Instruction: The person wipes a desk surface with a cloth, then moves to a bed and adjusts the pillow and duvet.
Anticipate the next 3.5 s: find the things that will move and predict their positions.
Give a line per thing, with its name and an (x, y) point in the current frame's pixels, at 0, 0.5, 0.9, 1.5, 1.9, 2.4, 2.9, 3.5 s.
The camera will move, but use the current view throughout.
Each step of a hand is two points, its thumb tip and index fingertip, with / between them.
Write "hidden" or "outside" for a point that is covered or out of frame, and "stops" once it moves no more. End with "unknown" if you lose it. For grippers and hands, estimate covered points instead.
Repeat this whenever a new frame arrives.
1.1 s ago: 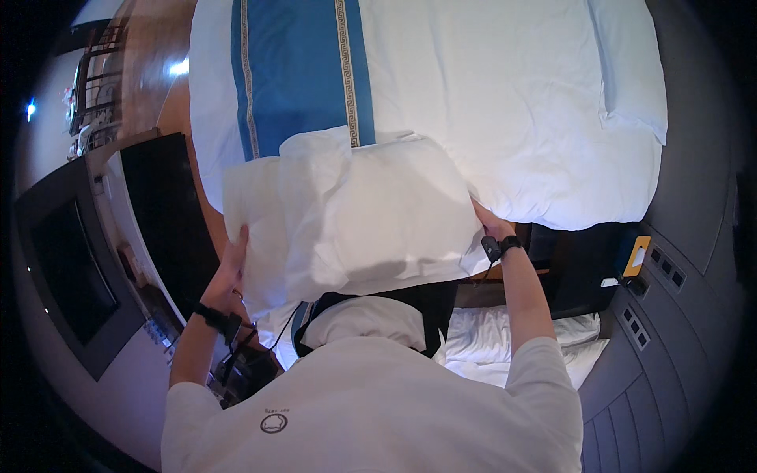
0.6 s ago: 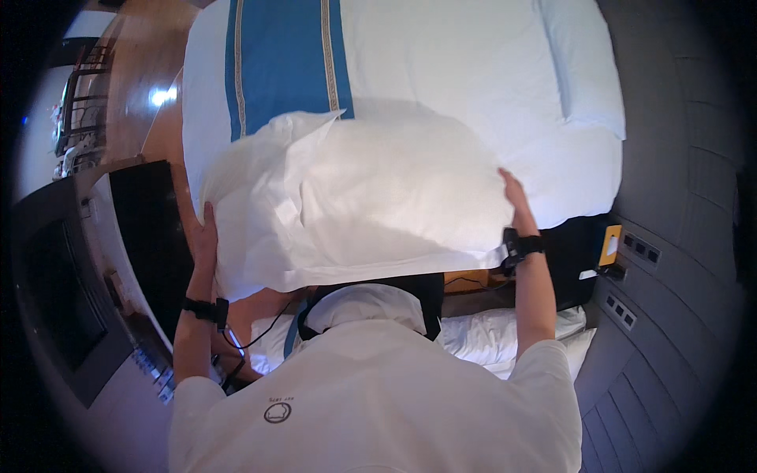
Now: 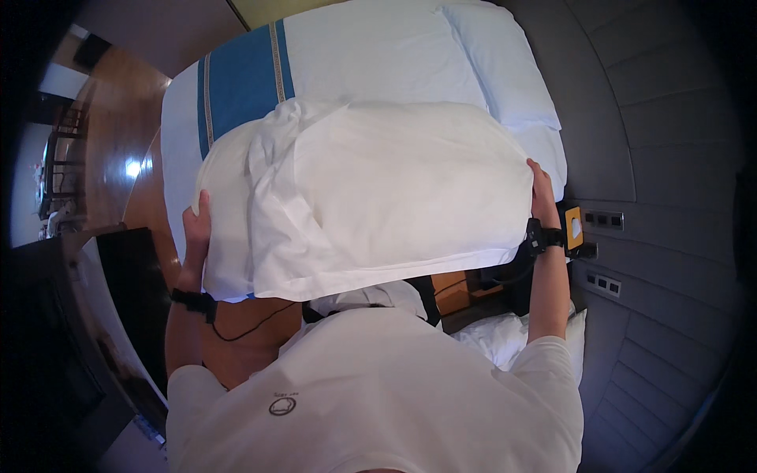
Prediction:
white pillow insert: (349, 203) (358, 193) (352, 180) (307, 184) (300, 169) (309, 144) (323, 78) (295, 116)
white pillowcase: (390, 199) (410, 190) (416, 178) (444, 177) (466, 169) (516, 170) (519, 146) (360, 159)
left hand: (201, 188)/(212, 190) (213, 179)/(224, 189) (202, 167)/(207, 178) (155, 173)/(158, 175) (155, 160)/(158, 167) (186, 105)/(187, 121) (275, 24)/(276, 5) (269, 195)/(277, 181)
right hand: (530, 159)/(519, 163) (552, 160)/(542, 164) (563, 150)/(552, 155) (584, 158)/(575, 161) (597, 160)/(589, 160) (632, 171)/(623, 167) (615, 138)/(603, 142) (393, 218)/(401, 189)

